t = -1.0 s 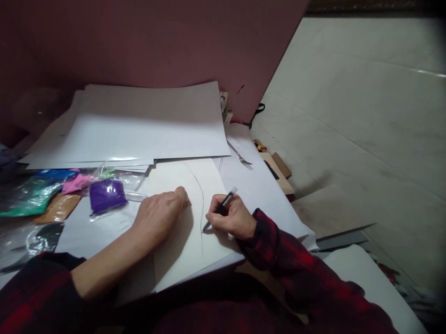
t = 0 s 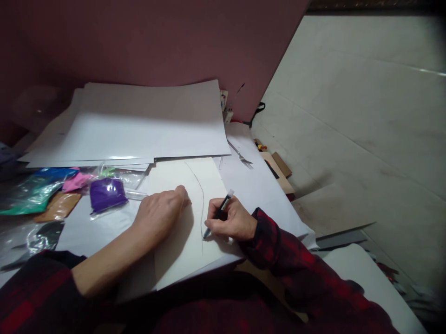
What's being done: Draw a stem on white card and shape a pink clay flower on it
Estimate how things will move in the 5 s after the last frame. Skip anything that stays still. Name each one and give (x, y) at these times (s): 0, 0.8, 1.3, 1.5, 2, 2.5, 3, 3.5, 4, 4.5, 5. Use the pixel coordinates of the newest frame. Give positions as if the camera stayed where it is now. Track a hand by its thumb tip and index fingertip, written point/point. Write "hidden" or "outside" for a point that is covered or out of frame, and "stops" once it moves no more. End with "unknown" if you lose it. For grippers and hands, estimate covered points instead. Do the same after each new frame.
black pen: (218, 215) (217, 222) (216, 226) (219, 222) (216, 227) (217, 226) (218, 221) (217, 222) (216, 226) (218, 219) (219, 213)
right hand: (205, 225)/(212, 225) (205, 236)/(211, 235) (205, 243)/(210, 241) (206, 238)/(213, 237) (204, 243)/(210, 240) (204, 243)/(210, 240) (206, 235)/(212, 234) (205, 235)/(211, 234) (204, 240)/(211, 239) (205, 232)/(212, 231) (206, 223)/(213, 224)

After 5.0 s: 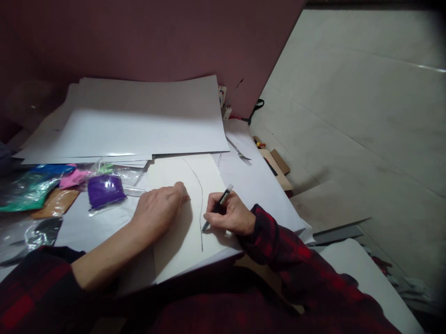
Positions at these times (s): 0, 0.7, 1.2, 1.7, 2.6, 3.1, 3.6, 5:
black pen: (217, 209) (219, 201) (219, 199) (221, 193) (224, 188) (224, 184) (222, 174) (220, 180)
right hand: (205, 218)/(212, 219) (205, 208)/(212, 210) (206, 204)/(213, 207) (208, 198)/(215, 201) (210, 188)/(216, 194) (211, 183)/(216, 189) (211, 174)/(216, 178) (209, 183)/(214, 186)

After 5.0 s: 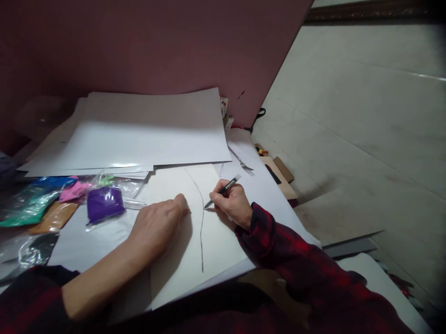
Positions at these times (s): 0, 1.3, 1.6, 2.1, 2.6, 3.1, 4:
black pen: (222, 192) (213, 171) (213, 172) (213, 173) (214, 174) stops
right hand: (211, 196)/(216, 199) (201, 172)/(205, 176) (202, 174)/(206, 177) (204, 175)/(208, 177) (205, 178)/(209, 179) (205, 177)/(208, 179) (207, 179)/(210, 182)

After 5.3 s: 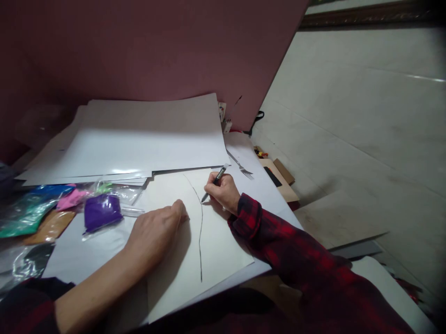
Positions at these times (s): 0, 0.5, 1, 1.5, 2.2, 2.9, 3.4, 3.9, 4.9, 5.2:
black pen: (215, 183) (214, 184) (214, 185) (214, 185) (228, 171) (193, 205) (166, 199) (176, 210) (44, 160) (118, 176)
clear pen cap: (132, 212) (132, 212) (132, 212) (132, 212) (132, 212) (132, 212) hidden hidden hidden (167, 168)
left hand: (178, 216)/(179, 219) (180, 216)/(180, 219) (179, 216)/(179, 219) (179, 217)/(179, 220) (182, 204)/(181, 199) (191, 197)/(195, 202) (175, 182)/(172, 207) (188, 195)/(186, 214) (64, 138)/(90, 161) (135, 166)/(139, 188)
right hand: (206, 188)/(210, 191) (206, 187)/(210, 190) (206, 189)/(210, 191) (206, 189)/(210, 192) (217, 167)/(216, 163) (184, 218)/(177, 190) (236, 150)/(233, 149) (219, 171)/(218, 176) (126, 215)/(125, 211) (164, 175)/(156, 167)

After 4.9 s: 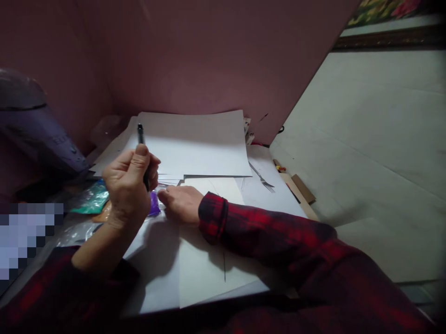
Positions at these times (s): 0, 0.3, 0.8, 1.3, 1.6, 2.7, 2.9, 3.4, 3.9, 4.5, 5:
black pen: (144, 160) (180, 177) (202, 199) (200, 200) (200, 199) hidden hidden (103, 179) stops
clear pen cap: hidden (202, 173) (219, 178) (217, 180) (213, 182) hidden hidden (108, 166) stops
white card: (215, 243) (215, 243) (215, 243) (215, 243) (215, 243) (215, 243) (215, 243) (220, 235) stops
left hand: (148, 145)/(159, 162) (186, 169)/(185, 187) (214, 196)/(208, 213) (213, 194)/(206, 211) (211, 195)/(205, 211) (120, 159)/(106, 173) (131, 157)/(131, 161) (201, 199)/(206, 202) unknown
right hand: (164, 209)/(163, 206) (200, 179)/(194, 171) (223, 173)/(222, 169) (222, 174)/(219, 170) (217, 178)/(215, 171) (219, 178)/(214, 178) (226, 172)/(221, 172) (233, 187)/(233, 194) (240, 191)/(241, 197) (237, 179)/(238, 187) (221, 182)/(222, 189)

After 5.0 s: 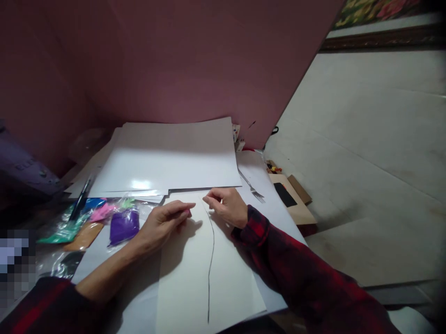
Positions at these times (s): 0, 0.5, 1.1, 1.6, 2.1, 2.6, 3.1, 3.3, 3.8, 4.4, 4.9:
small piece of pink clay: (188, 213) (192, 199) (198, 199) (206, 194) (200, 198) stops
left hand: (191, 214)/(195, 208) (201, 201)/(197, 199) (202, 190)/(196, 206) (191, 200)/(192, 202) (190, 199)/(190, 203) (187, 198)/(189, 202) (187, 199)/(190, 202) (188, 203)/(194, 199) (191, 207)/(198, 200) stops
right hand: (205, 198)/(207, 205) (211, 192)/(209, 195) (199, 199)/(201, 199) (205, 195)/(206, 195) (201, 198)/(200, 198) (201, 196)/(200, 197) (200, 198)/(199, 200) (201, 198)/(198, 199) (210, 196)/(200, 194) (208, 198)/(200, 203) (205, 199)/(198, 200)

